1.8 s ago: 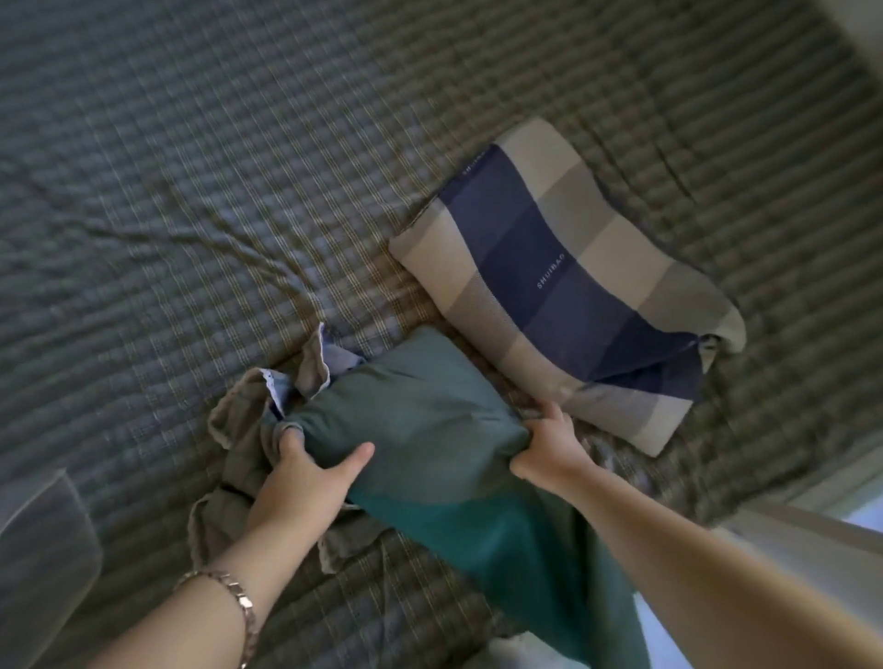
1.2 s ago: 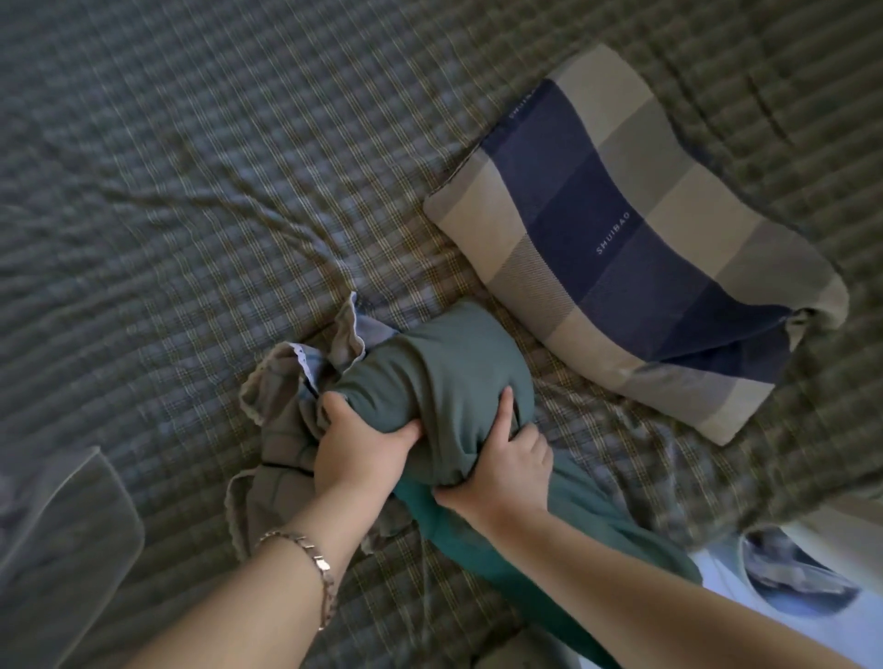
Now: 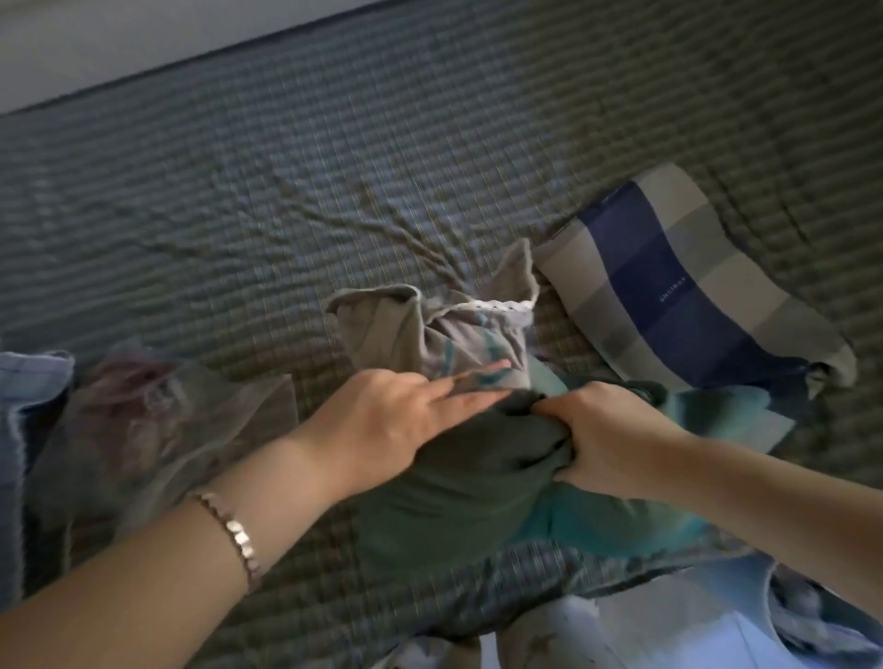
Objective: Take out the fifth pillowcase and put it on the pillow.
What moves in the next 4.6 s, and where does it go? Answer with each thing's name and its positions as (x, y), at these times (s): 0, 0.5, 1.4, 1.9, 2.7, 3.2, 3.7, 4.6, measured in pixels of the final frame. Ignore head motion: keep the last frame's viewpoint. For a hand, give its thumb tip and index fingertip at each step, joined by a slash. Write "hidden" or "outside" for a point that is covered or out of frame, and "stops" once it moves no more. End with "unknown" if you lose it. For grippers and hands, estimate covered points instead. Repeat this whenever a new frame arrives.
green and teal pillow: (531, 476) (539, 433) (506, 461) (549, 447) (537, 478) (478, 525) (462, 522) (469, 550)
gray pillowcase with teal grid lines: (441, 338) (467, 305) (502, 331) (451, 328) (506, 321) (470, 374) (451, 380) (485, 418)
left hand: (430, 406)/(500, 389) (325, 415)/(320, 353) (413, 353)/(400, 329) (501, 337)/(494, 367) (406, 404)/(414, 389) (400, 473)/(413, 471) (423, 384)/(415, 383) (479, 371)/(476, 366)
right hand: (533, 449)/(520, 435) (560, 404)/(559, 364) (534, 454)/(528, 425) (564, 413)/(536, 341) (556, 410)/(567, 383) (511, 452)/(523, 441) (532, 451)/(537, 445) (558, 451)/(567, 450)

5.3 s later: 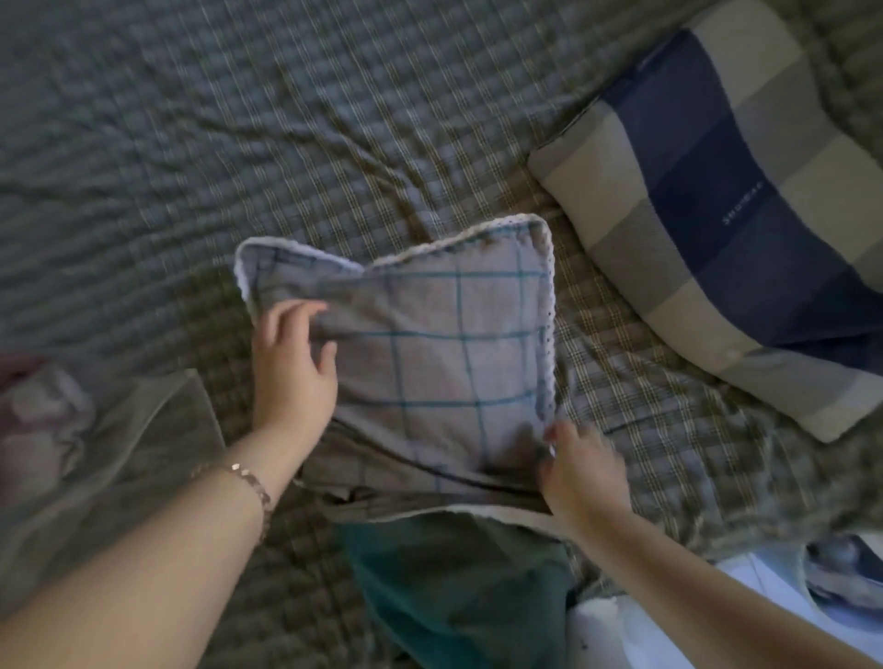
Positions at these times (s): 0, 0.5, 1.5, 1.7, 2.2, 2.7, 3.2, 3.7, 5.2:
green and teal pillow: (462, 579) (446, 593) (401, 612) (377, 631) outside (313, 654) (423, 575) (415, 585) (436, 551)
gray pillowcase with teal grid lines: (414, 372) (401, 366) (367, 388) (376, 381) (230, 387) (352, 385) (433, 365) (427, 366) (412, 319)
left hand: (329, 344)/(323, 314) (365, 519)/(341, 487) (289, 473)/(283, 482) (274, 488)/(273, 483) (213, 508)/(189, 567) outside/(632, 541) (354, 369)/(335, 351) (375, 360)/(375, 374) (366, 549)/(357, 522)
right hand: (545, 447)/(546, 431) (462, 501)/(446, 465) (369, 522)/(375, 499) (357, 531)/(371, 501) (310, 511)/(299, 339) (618, 454)/(588, 451) (470, 368)/(471, 338) (486, 375)/(504, 372) (469, 443)/(471, 426)

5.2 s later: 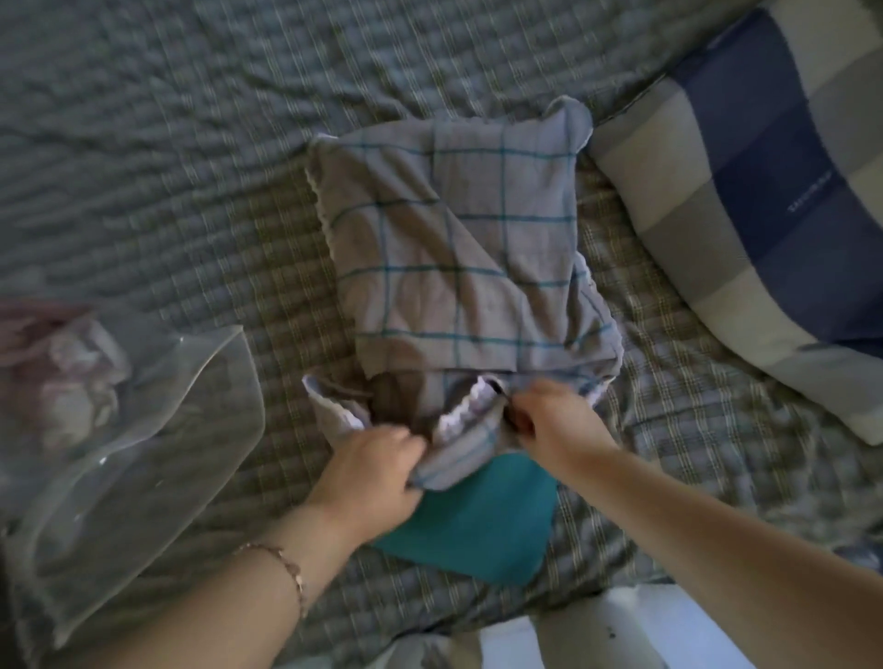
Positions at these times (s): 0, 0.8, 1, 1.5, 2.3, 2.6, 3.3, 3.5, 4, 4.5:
green and teal pillow: (476, 521) (511, 595) (493, 580) (451, 547) (393, 500) (384, 471) (372, 493) (364, 502) (420, 512) (461, 514)
gray pillowcase with teal grid lines: (462, 290) (446, 358) (474, 408) (377, 463) (530, 303) (526, 289) (518, 334) (517, 337) (526, 328) (521, 346)
left hand: (406, 515)/(401, 486) (393, 371)/(395, 375) (497, 465)/(452, 489) (390, 563)/(358, 571) (358, 394)/(342, 346) (370, 355)/(363, 352) (341, 377)/(299, 379) (352, 380)/(334, 403) (364, 499)/(340, 485) (419, 530)/(450, 505)
right hand: (511, 418)/(511, 403) (432, 343)/(487, 338) (333, 288)/(453, 162) (435, 337)/(430, 315) (508, 437)/(507, 438) (479, 418)/(480, 401) (501, 530)/(521, 528) (529, 567)/(531, 555) (494, 523)/(525, 518) (485, 497)/(502, 493)

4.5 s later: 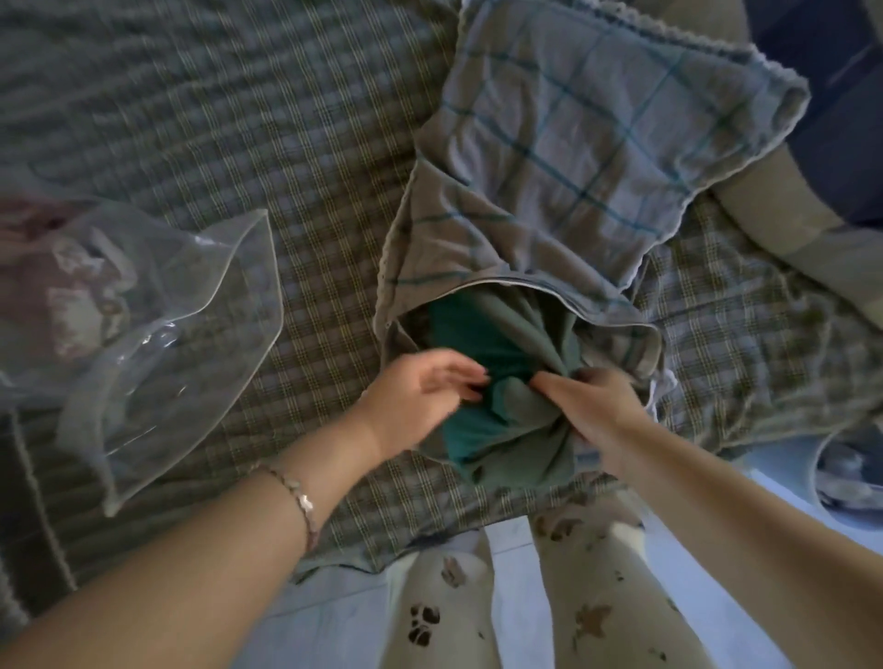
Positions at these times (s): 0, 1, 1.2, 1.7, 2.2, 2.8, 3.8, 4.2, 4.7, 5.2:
green and teal pillow: (504, 379) (477, 359) (472, 356) (446, 377) (495, 366) (575, 360) (482, 367) (482, 367) hidden hidden
gray pillowcase with teal grid lines: (559, 221) (543, 227) (538, 232) (542, 238) (548, 243) (539, 249) (502, 252) (511, 253) (537, 270) (543, 257)
left hand: (461, 399)/(493, 371) (362, 450)/(358, 461) (369, 433)/(360, 450) (370, 435)/(341, 448) (545, 440)/(548, 427) (359, 336)/(360, 314) (370, 318)/(374, 320) (377, 314)/(378, 316) (337, 310)/(332, 323) (431, 358)/(419, 359)
right hand: (522, 372)/(535, 375) (522, 401)/(539, 358) (486, 399)/(503, 396) (432, 472)/(468, 490) (625, 572)/(635, 556) (597, 392)/(613, 409) (367, 327)/(372, 301) (395, 308)/(391, 303) (659, 428)/(667, 431) (546, 405)/(555, 408)

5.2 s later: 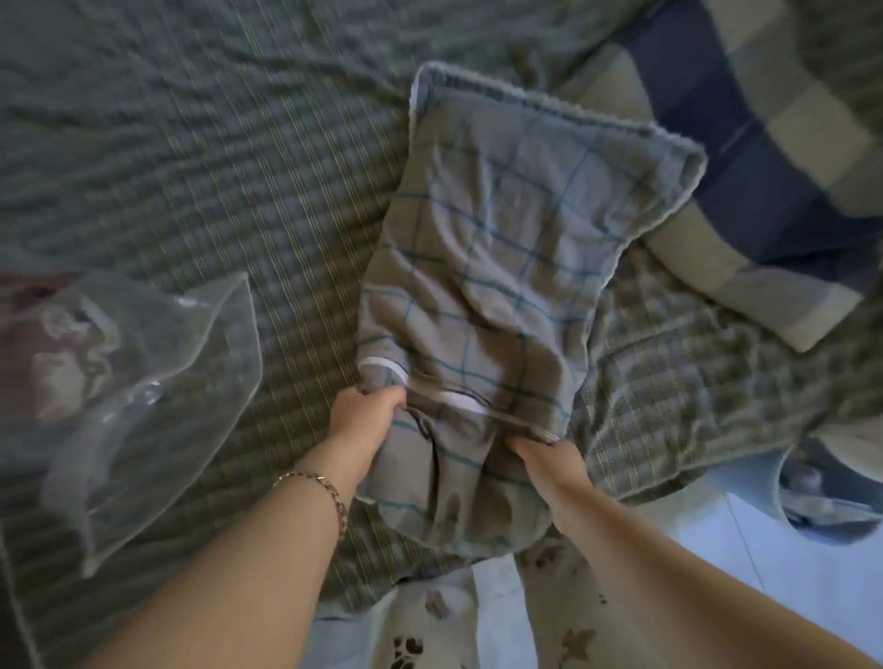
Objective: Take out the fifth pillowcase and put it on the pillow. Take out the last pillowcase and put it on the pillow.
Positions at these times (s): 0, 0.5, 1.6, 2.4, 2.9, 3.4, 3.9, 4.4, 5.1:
gray pillowcase with teal grid lines: (497, 303) hidden hidden hidden hidden outside outside outside outside

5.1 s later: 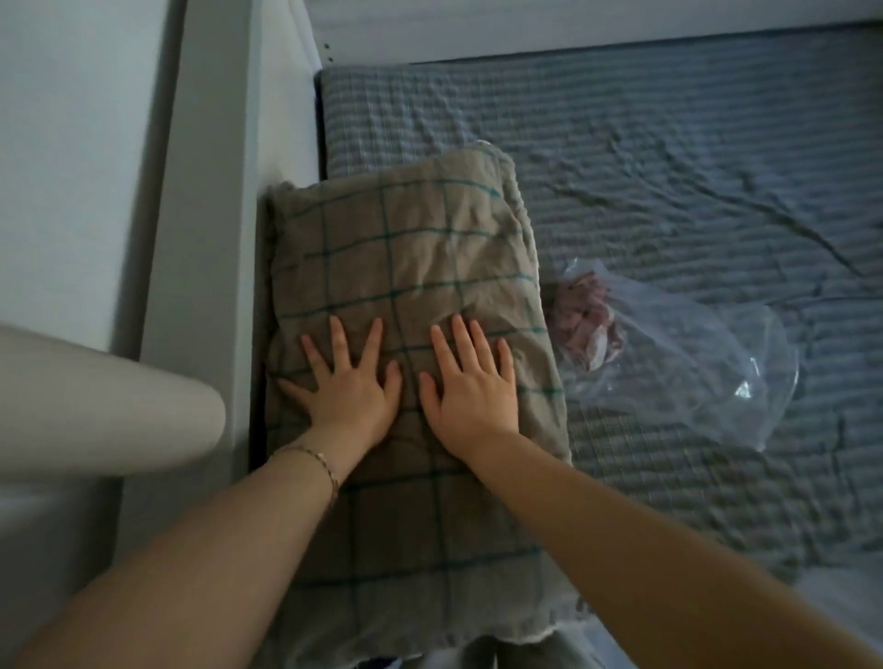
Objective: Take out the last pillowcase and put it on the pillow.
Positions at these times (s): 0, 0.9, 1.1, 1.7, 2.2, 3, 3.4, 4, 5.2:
clear plastic bag: (676, 356) (676, 356) (676, 356) (879, 414) outside outside outside outside outside
pink and white patterned pillowcase: (586, 321) (586, 321) (586, 321) (666, 436) (681, 463) (752, 443) (853, 405) (835, 440) (840, 458)
left hand: (394, 362)/(379, 319) (812, 454)/(765, 383) (786, 410)/(739, 351) outside outside outside outside outside outside
right hand: (422, 371)/(437, 321) (857, 511)/(855, 534) outside outside outside/(876, 498) outside outside outside outside

